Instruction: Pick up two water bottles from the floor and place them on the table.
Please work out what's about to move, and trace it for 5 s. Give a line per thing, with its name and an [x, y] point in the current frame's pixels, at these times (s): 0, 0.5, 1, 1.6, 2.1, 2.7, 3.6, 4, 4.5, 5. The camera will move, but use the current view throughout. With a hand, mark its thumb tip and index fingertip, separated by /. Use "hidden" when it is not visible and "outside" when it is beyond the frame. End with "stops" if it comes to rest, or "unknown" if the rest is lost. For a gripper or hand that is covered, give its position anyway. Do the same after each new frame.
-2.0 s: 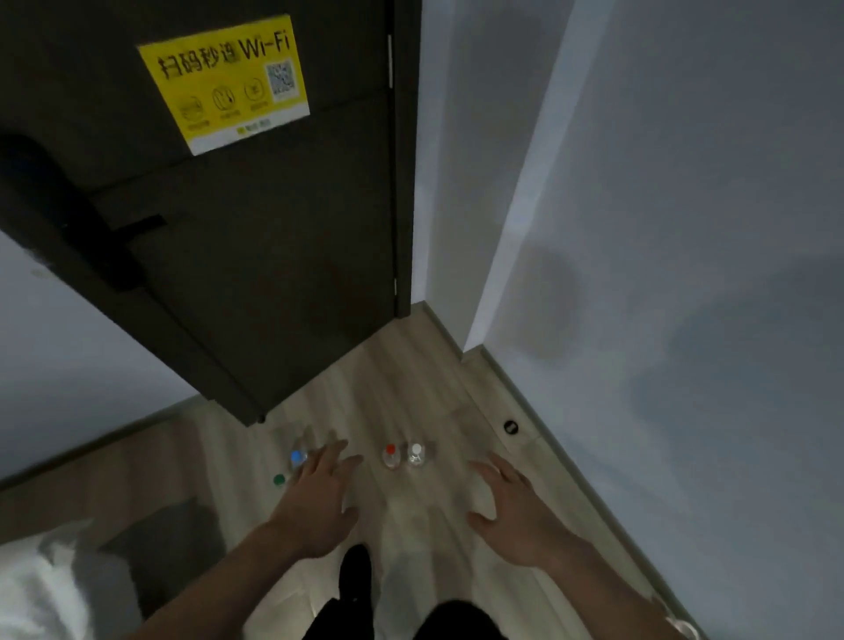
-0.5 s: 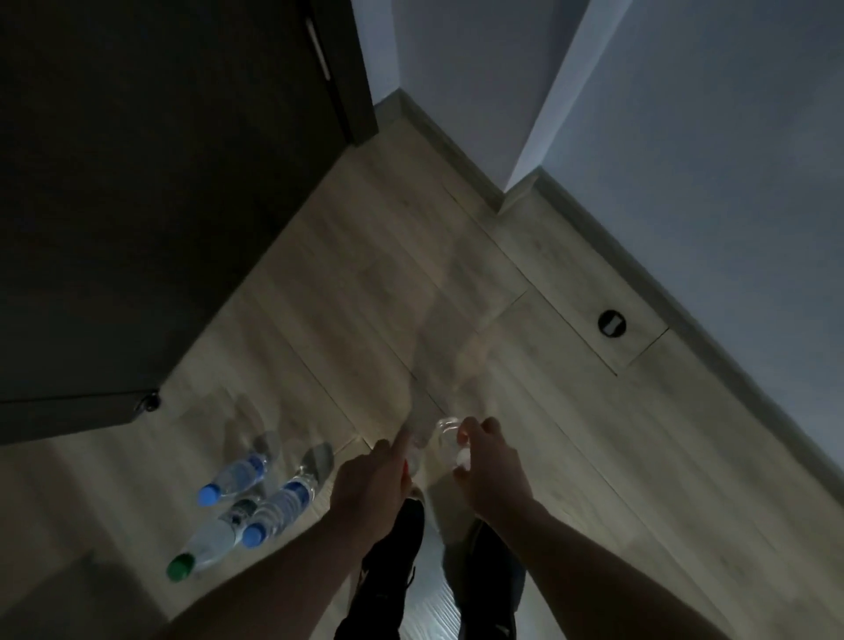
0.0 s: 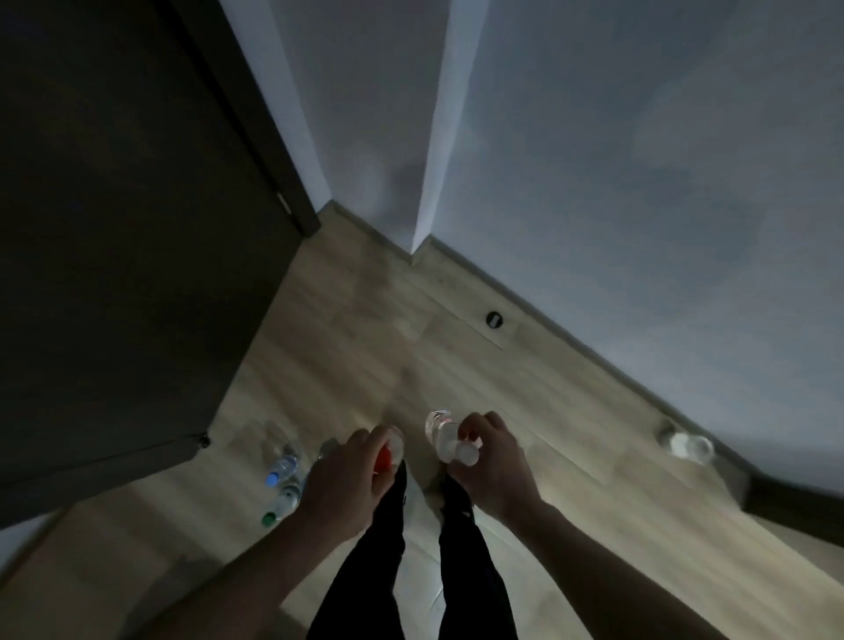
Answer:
red-capped water bottle: [389, 451] [534, 625] outside outside hidden hidden outside hidden hidden outside
white-capped water bottle: [448, 438] outside hidden hidden hidden hidden hidden hidden hidden hidden
left hand: [401, 467]/[393, 438] outside unknown
right hand: [450, 469]/[461, 448] outside unknown

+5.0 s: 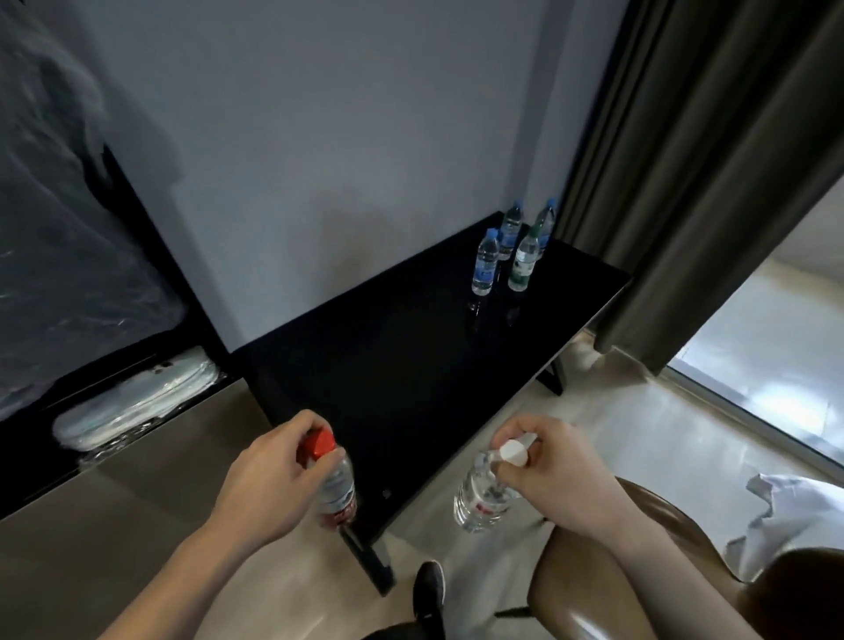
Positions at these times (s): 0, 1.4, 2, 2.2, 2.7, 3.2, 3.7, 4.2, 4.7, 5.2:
red-capped water bottle: [332, 483] [445, 292] [444, 298] [443, 299] [440, 300] [440, 300] [440, 300] hidden hidden hidden
white-capped water bottle: [487, 488] [524, 246] [522, 241] [522, 243] [521, 245] [521, 250] hidden hidden hidden hidden
left hand: [345, 445]/[331, 439] [458, 258]/[453, 254] [455, 260]/[447, 255] [455, 267]/[445, 253] [452, 260]/[445, 248] [365, 384]/[344, 364] outside outside unknown
right hand: [502, 464]/[496, 447] [514, 265]/[508, 257] [508, 259]/[506, 256] [509, 262]/[507, 258] [503, 257]/[496, 251] [420, 328]/[397, 314] [243, 556]/[177, 544] outside unknown

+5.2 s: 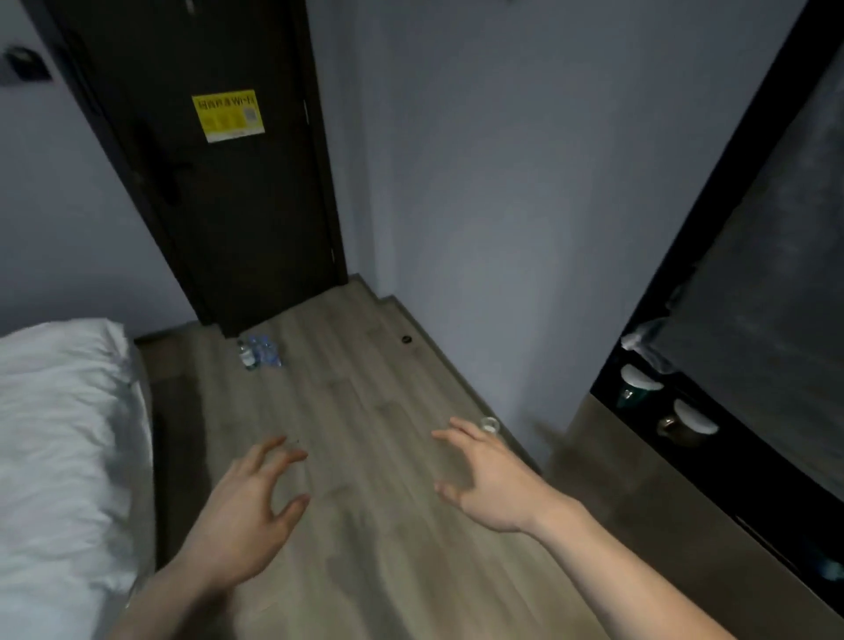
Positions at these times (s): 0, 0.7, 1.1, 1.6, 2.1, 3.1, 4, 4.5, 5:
green-capped water bottle: [247, 355] [247, 355] [247, 355] [247, 355] [247, 355] [247, 355] [241, 297] [238, 256] [244, 233]
blue-capped water bottle: [269, 354] [269, 354] [269, 354] [269, 354] [269, 354] [269, 354] [267, 338] [256, 275] [236, 262]
left hand: [305, 501]/[305, 457] [275, 313]/[276, 294] [226, 293]/[225, 280] [193, 257]/[197, 249] [210, 243]/[213, 240] [231, 285]/[235, 285] [239, 324]/[243, 319] [229, 235]/[232, 231] [226, 211]/[230, 209]
right hand: [432, 483]/[429, 425] [347, 312]/[350, 290] [298, 268]/[299, 252] [248, 250]/[258, 242] [255, 233]/[264, 227] [251, 287]/[260, 285] [260, 322]/[258, 319] [240, 251]/[241, 248] [224, 230]/[224, 223]

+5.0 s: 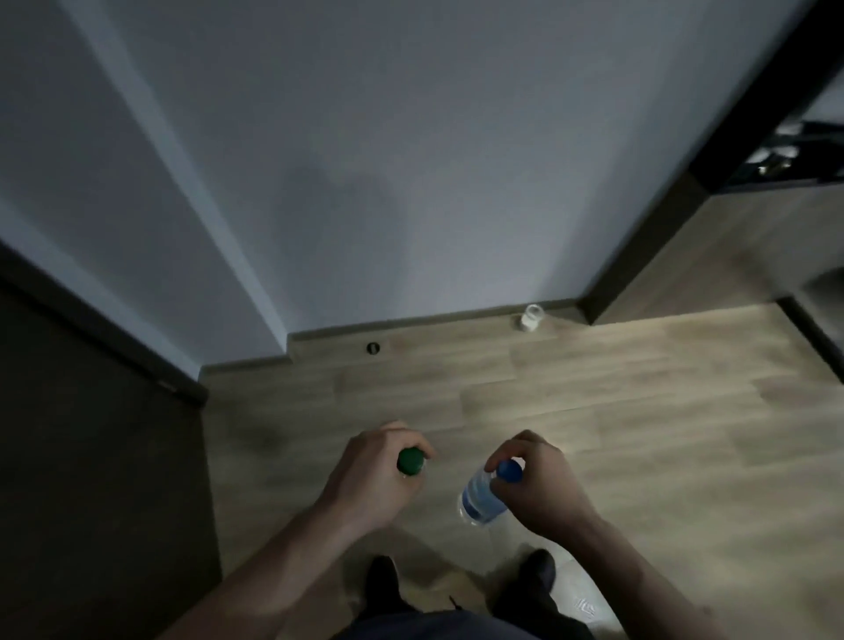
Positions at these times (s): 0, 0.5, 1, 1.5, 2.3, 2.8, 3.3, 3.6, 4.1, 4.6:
green-capped water bottle: [411, 463] [656, 422] outside outside outside outside outside outside outside outside
blue-capped water bottle: [488, 494] [763, 470] outside outside outside outside outside outside outside outside
left hand: [423, 472]/[435, 458] [730, 425]/[739, 405] outside outside outside outside outside outside outside outside
right hand: [499, 485]/[490, 478] [801, 467]/[793, 455] outside outside outside outside outside outside outside outside

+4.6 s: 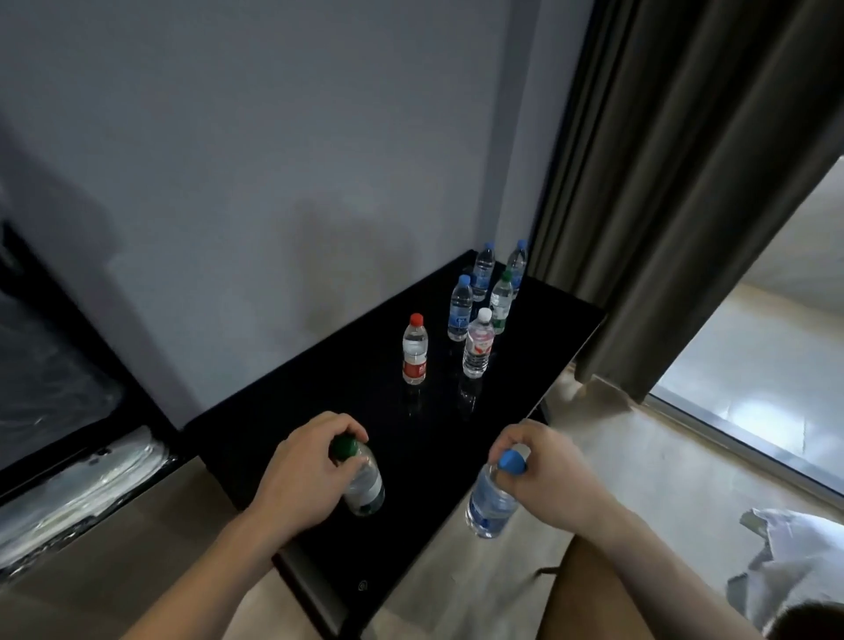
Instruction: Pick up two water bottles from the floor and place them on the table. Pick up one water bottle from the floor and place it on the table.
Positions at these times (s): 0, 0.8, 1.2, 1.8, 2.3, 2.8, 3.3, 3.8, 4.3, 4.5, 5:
green-capped water bottle: [359, 476] [372, 388] [387, 373] [386, 377] [389, 371] [383, 376] [383, 376] hidden hidden hidden hidden
blue-capped water bottle: [496, 495] [496, 344] [520, 315] [517, 306] [515, 313] [519, 309] hidden hidden hidden hidden hidden
left hand: [366, 463]/[366, 450] [385, 356]/[385, 349] [397, 341]/[398, 333] [395, 345]/[385, 328] [403, 347]/[389, 327] [350, 430]/[334, 400] outside unknown
right hand: [500, 481]/[495, 473] [498, 344]/[495, 338] [518, 313]/[516, 306] [517, 302]/[511, 299] [516, 306]/[509, 301] [441, 358]/[429, 336] outside outside unknown

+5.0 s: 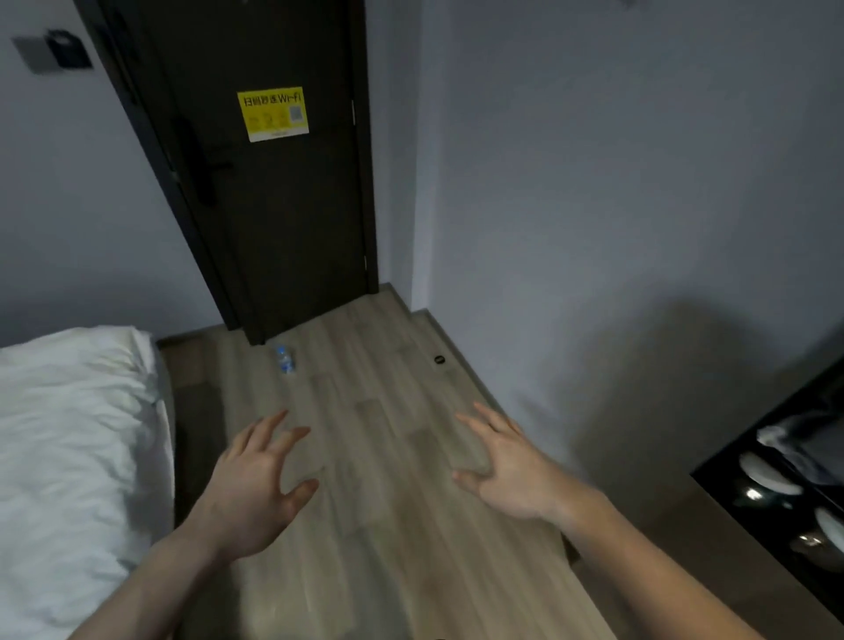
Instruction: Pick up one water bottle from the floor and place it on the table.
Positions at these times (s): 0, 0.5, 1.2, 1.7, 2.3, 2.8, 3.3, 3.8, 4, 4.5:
blue-capped water bottle: [285, 359] [285, 359] [285, 359] [285, 359] [286, 358] [303, 293] [329, 242] [366, 278] [374, 303] [427, 370]
left hand: [316, 487]/[306, 428] [268, 331]/[264, 303] [248, 274]/[247, 267] [275, 297]/[276, 296] [286, 343]/[286, 342] [302, 274]/[303, 269] [319, 217]/[319, 212] [350, 247]/[352, 241] [359, 269]/[361, 261] [420, 339]/[420, 333]
right hand: [452, 471]/[455, 407] [358, 318]/[368, 289] [326, 252]/[334, 241] [314, 280]/[323, 274] [320, 338]/[328, 332] [324, 283]/[338, 280] [327, 247]/[351, 246] [337, 290]/[370, 293] [338, 325]/[375, 329] [373, 428]/[422, 444]

